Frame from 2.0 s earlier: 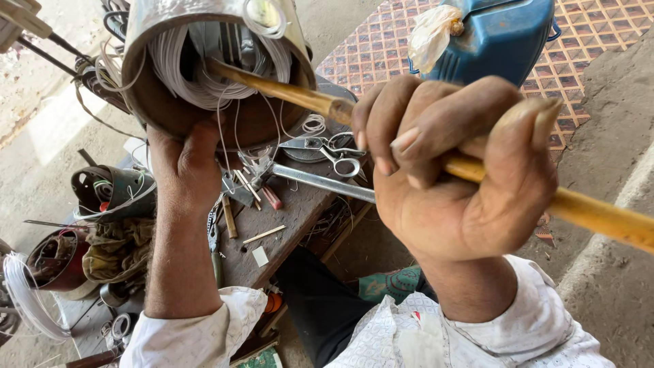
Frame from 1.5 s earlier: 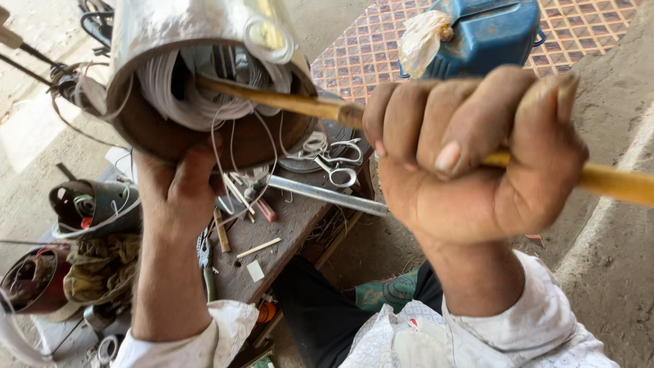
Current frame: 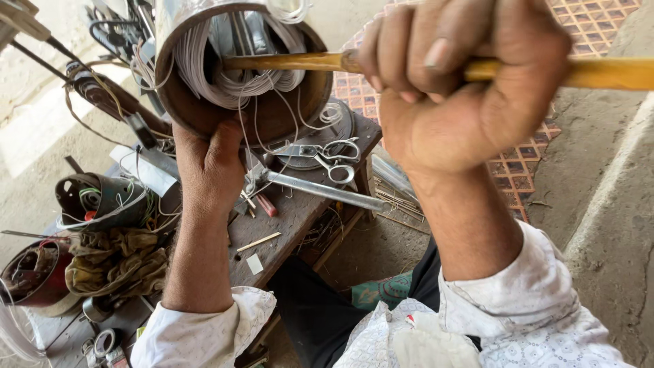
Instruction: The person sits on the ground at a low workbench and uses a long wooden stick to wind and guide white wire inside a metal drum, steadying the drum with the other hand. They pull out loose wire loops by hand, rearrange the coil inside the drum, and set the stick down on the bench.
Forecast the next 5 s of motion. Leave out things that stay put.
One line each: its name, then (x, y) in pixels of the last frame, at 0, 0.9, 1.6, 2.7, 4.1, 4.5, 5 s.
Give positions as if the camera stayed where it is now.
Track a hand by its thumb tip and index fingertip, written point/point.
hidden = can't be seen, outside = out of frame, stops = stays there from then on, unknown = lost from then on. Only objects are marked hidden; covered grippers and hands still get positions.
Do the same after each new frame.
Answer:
long yellow bamboo stick: (480, 70) (434, 133) (464, 151) (441, 171) (463, 220) (462, 182) (295, 63)
metal drum with white wire windings: (243, 59) (248, 66) (246, 62) (250, 57) (289, 53) (284, 61) (283, 67)
left hand: (226, 123)/(216, 79) (230, 123)/(213, 84) (228, 118)/(194, 66) (233, 114)/(199, 64) (237, 88)/outside (232, 95)/(170, 14) (228, 104)/(187, 24)
right hand: (523, 13)/(442, 69) (483, 91)/(400, 129) (413, 72)/(374, 118) (341, 75)/(315, 99) (350, 190)/(351, 168) (373, 148)/(354, 104) (409, 125)/(361, 69)

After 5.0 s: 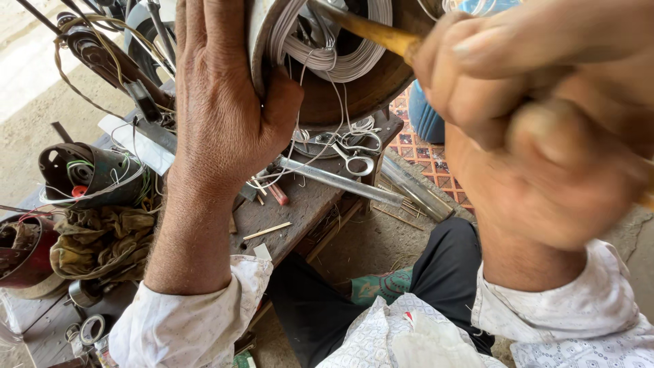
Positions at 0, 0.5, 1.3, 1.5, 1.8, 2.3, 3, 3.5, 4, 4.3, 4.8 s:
long yellow bamboo stick: (399, 43) (608, 165) outside hidden outside (551, 170) (550, 166) (544, 109) (621, 258) (590, 237) (559, 122)
metal drum with white wire windings: (337, 46) (365, 18) outside outside (359, 4) (363, 14) (348, 8) (335, 2) (352, 9) (354, 12) (346, 9)
left hand: (266, 81)/outside (308, 77)/outside (318, 79)/outside (312, 76)/outside (317, 76)/outside (320, 84)/outside (309, 75)/outside (306, 73)/outside (301, 76)/outside (297, 88)/outside (297, 86)/outside
right hand: (536, 128)/(475, 58) (504, 122)/(445, 29) (560, 84)/(498, 44) outside/(570, 27) (553, 147)/(506, 92) (472, 56)/(437, 40) (443, 43)/(408, 40) outside (526, 166)/(479, 148) (500, 156)/(455, 143) (463, 22)/(418, 26)

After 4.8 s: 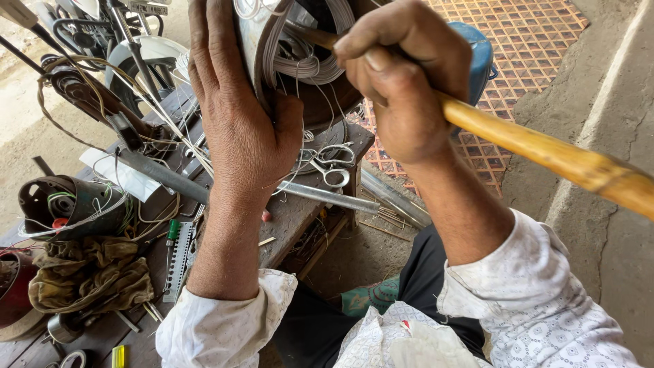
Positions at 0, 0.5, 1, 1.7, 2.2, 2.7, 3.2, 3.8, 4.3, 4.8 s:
long yellow bamboo stick: (472, 120) (539, 158) (620, 185) outside (566, 158) (498, 126) (556, 151) (476, 148) (461, 126) (556, 231)
left hand: (269, 109)/(214, 15) (271, 104)/(211, 12) (265, 109)/(207, 24) (268, 108)/(205, 17) (263, 96)/(206, 6) (268, 100)/(209, 24) (265, 106)/(208, 18) (262, 112)/(206, 24) (263, 118)/(214, 31) (272, 110)/(217, 31)
right hand: (389, 49)/(356, 53) (430, 86)/(404, 86) (508, 149)/(471, 131) (517, 18)/(453, 36) (478, 81)/(443, 74) (419, 56)/(381, 54) (456, 89)/(424, 83) (396, 91)/(373, 91) (379, 66)/(357, 73) (461, 158)/(440, 158)

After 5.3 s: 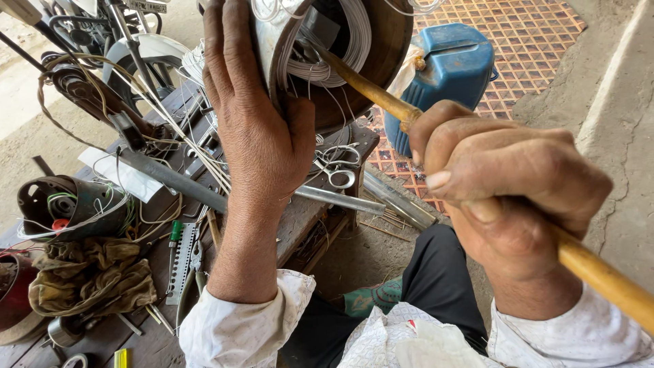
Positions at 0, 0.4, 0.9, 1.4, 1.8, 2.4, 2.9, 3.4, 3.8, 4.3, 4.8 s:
long yellow bamboo stick: (567, 249) (566, 226) (585, 176) outside (610, 181) (518, 118) (492, 131) (591, 229) (601, 203) outside (580, 188)
metal drum with white wire windings: (329, 49) (326, 46) (325, 45) (323, 39) (312, 31) (317, 38) (318, 40) (321, 42) (322, 45) (319, 37) (318, 39)
left hand: (282, 115)/(236, 34) (281, 113)/(234, 33) (280, 116)/(232, 31) (286, 110)/(234, 17) (285, 98)/(232, 10) (283, 102)/(230, 15) (284, 106)/(227, 13) (276, 112)/(232, 25) (277, 108)/(232, 29) (282, 103)/(231, 17) (281, 105)/(231, 12)
right hand: (483, 198)/(454, 188) (464, 152)/(447, 160) (471, 101)/(431, 82) (487, 82)/(435, 72) (514, 90)/(468, 80) (442, 55)/(412, 60) (400, 69)/(377, 72) (488, 165)/(480, 162) (493, 163)/(471, 161) (550, 27)/(491, 24) (505, 120)/(476, 109)

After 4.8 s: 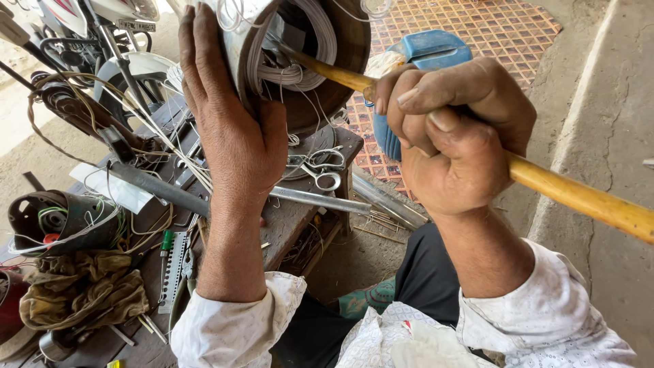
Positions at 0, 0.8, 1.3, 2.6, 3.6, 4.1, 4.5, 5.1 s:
long yellow bamboo stick: (517, 169) (449, 91) (504, 165) (550, 160) (542, 169) (587, 61) (550, 159) (530, 164)
left hand: (258, 112)/(203, 27) (264, 115)/(205, 31) (260, 121)/(209, 46) (259, 124)/(205, 45) (261, 109)/(204, 34) stops
right hand: (449, 112)/(423, 103) (341, 21)/(313, 27) (427, 113)/(406, 112) (451, 116)/(419, 111) (446, 124)/(423, 119) (482, 8)/(415, 23) (472, 98)/(440, 71) (465, 94)/(429, 95)

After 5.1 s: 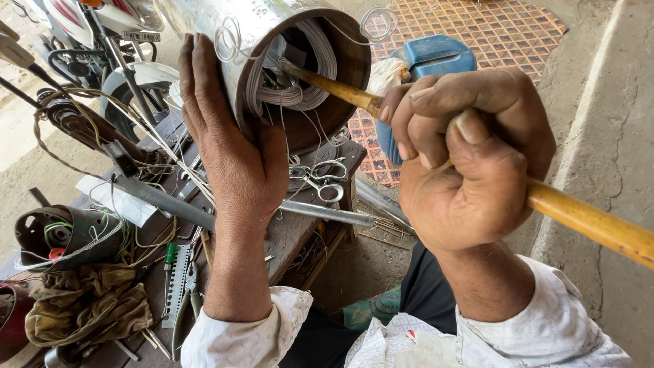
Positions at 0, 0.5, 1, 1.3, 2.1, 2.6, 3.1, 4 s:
long yellow bamboo stick: (536, 195) (470, 170) (465, 108) (534, 188) (569, 143) (463, 147) (459, 182) (498, 180)
metal drum with white wire windings: (281, 61) (283, 64) (278, 58) (280, 60) (282, 66) (280, 65) (290, 74) (202, 99)
left hand: (261, 132)/(202, 56) (265, 131)/(204, 60) (265, 122)/(202, 49) (261, 121)/(203, 52) (268, 129)/(204, 61) (265, 121)/(203, 57) (255, 143)/(203, 69) (176, 146)/(126, 94)
right hand: (467, 120)/(429, 120) (389, 116)/(362, 110) (355, 54)/(328, 58) (431, 122)/(417, 130) (476, 83)/(427, 89) (366, 69)/(335, 70) (379, 106)/(353, 104) (534, 157)/(449, 157)

